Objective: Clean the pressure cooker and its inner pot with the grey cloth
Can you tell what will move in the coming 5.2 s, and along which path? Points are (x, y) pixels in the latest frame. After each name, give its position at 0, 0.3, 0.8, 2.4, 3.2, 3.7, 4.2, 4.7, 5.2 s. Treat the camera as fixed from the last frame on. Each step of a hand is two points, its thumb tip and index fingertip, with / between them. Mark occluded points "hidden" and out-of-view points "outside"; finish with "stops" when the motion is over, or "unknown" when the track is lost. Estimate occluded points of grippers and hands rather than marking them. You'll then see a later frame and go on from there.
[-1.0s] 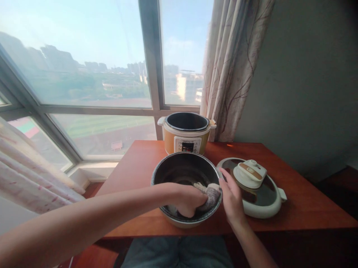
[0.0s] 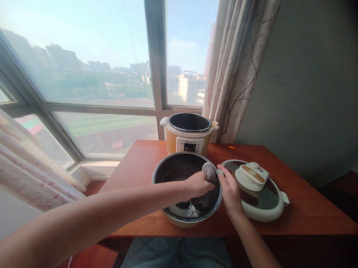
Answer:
grey cloth: (208, 200) (214, 197) (199, 206) (202, 208) (216, 189) (202, 210) (206, 194) (209, 181) (200, 202)
gold inner pot with black lining: (187, 191) (189, 191) (190, 191) (192, 192) (192, 196) (194, 194) (193, 193) (192, 191) (193, 188)
right hand: (219, 173)/(217, 165) (220, 171)/(218, 163) (219, 170)/(219, 165) (223, 183)/(223, 176) (219, 171)/(216, 168) (222, 170)/(219, 166) (223, 193)/(226, 182) (223, 189)/(224, 179) (221, 173)/(226, 164)

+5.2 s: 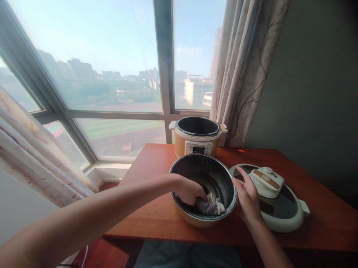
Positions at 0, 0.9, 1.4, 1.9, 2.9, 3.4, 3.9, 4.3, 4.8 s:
grey cloth: (210, 205) (223, 189) (224, 204) (209, 208) (230, 190) (217, 200) (205, 211) (216, 184) (210, 194)
left hand: (192, 202)/(206, 211) (222, 198)/(226, 195) (203, 209)/(221, 210) (190, 206)/(207, 209) (222, 209)/(228, 197) unknown
right hand: (232, 177)/(237, 168) (236, 192)/(236, 182) (236, 179)/(234, 172) (233, 173)/(231, 169) (236, 196)/(239, 183) (238, 182)/(235, 174) stops

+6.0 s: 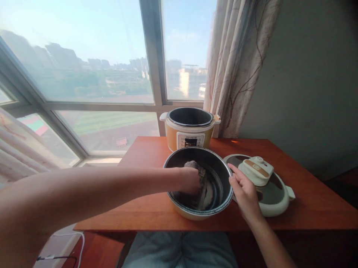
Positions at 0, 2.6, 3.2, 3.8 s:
grey cloth: (199, 186) (194, 183) (202, 159) (237, 163)
left hand: (190, 188)/(186, 193) (182, 168)/(195, 173) (205, 151)/(211, 146) (254, 171)/(263, 166)
right hand: (229, 175)/(228, 164) (229, 176)/(227, 167) (225, 169)/(226, 156) (254, 169)/(240, 157)

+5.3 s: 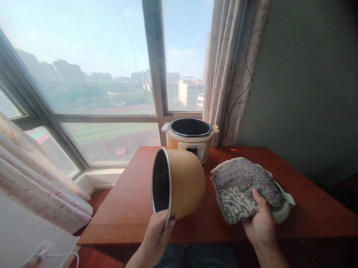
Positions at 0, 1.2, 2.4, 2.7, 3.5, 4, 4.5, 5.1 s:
grey cloth: (245, 189) (185, 182) (184, 180) (187, 194) (182, 158) (181, 163) (183, 188) (188, 164)
gold inner pot with black lining: (178, 185) hidden (172, 178) (171, 176) (171, 180) (168, 178) (167, 173) (173, 185)
right hand: (252, 189)/(249, 178) (179, 204)/(175, 176) (178, 207)/(177, 176) (180, 220)/(183, 192) (176, 159)/(173, 143) (175, 178)/(173, 154) (176, 211)/(179, 187) (172, 169)/(168, 151)

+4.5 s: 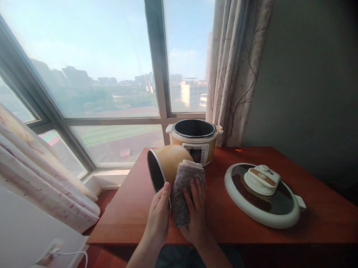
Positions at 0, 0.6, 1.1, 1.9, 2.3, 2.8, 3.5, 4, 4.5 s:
grey cloth: (188, 190) (192, 165) (188, 157) (185, 186) (186, 171) (182, 156) (182, 174) (187, 182) (184, 157)
gold inner pot with black lining: (171, 174) (178, 186) (177, 182) (173, 174) (175, 178) (174, 179) (173, 172) (172, 172) (174, 179)
left hand: (171, 185)/(180, 192) (185, 208)/(194, 214) (184, 217)/(191, 216) (172, 189)/(179, 188) (178, 197)/(187, 198) (182, 211)/(189, 205) (172, 192)/(177, 198) (169, 187)/(179, 189) (181, 207)/(187, 208)
right hand: (181, 212)/(184, 189) (177, 170)/(172, 152) (171, 158)/(172, 146) (179, 216)/(174, 185) (175, 189)/(171, 162) (162, 159)/(164, 145) (172, 202)/(169, 172) (178, 203)/(175, 177) (163, 156)/(161, 148)

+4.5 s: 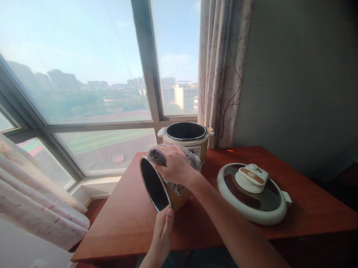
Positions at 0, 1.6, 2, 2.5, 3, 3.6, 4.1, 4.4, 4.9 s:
grey cloth: (175, 161) (175, 183) (171, 174) (172, 175) (184, 194) (177, 170) (171, 164) (174, 167) (177, 173)
gold inner pot with black lining: (166, 184) (166, 178) (163, 180) (163, 176) (169, 182) (171, 191) (173, 191) (173, 190) (172, 186)
left hand: (173, 212)/(180, 212) (157, 192)/(164, 189) (165, 208)/(172, 208) (157, 191)/(167, 191) (160, 176)/(170, 177) (174, 205)/(182, 216) (178, 232)/(188, 223) (175, 233)/(185, 222) (166, 208)/(177, 212)
right hand: (153, 161)/(152, 153) (168, 203)/(157, 179) (161, 169)/(154, 154) (166, 197)/(158, 174) (178, 217)/(172, 195) (158, 162)/(156, 158) (153, 159)/(157, 159) (154, 164)/(153, 164) (167, 197)/(157, 173)

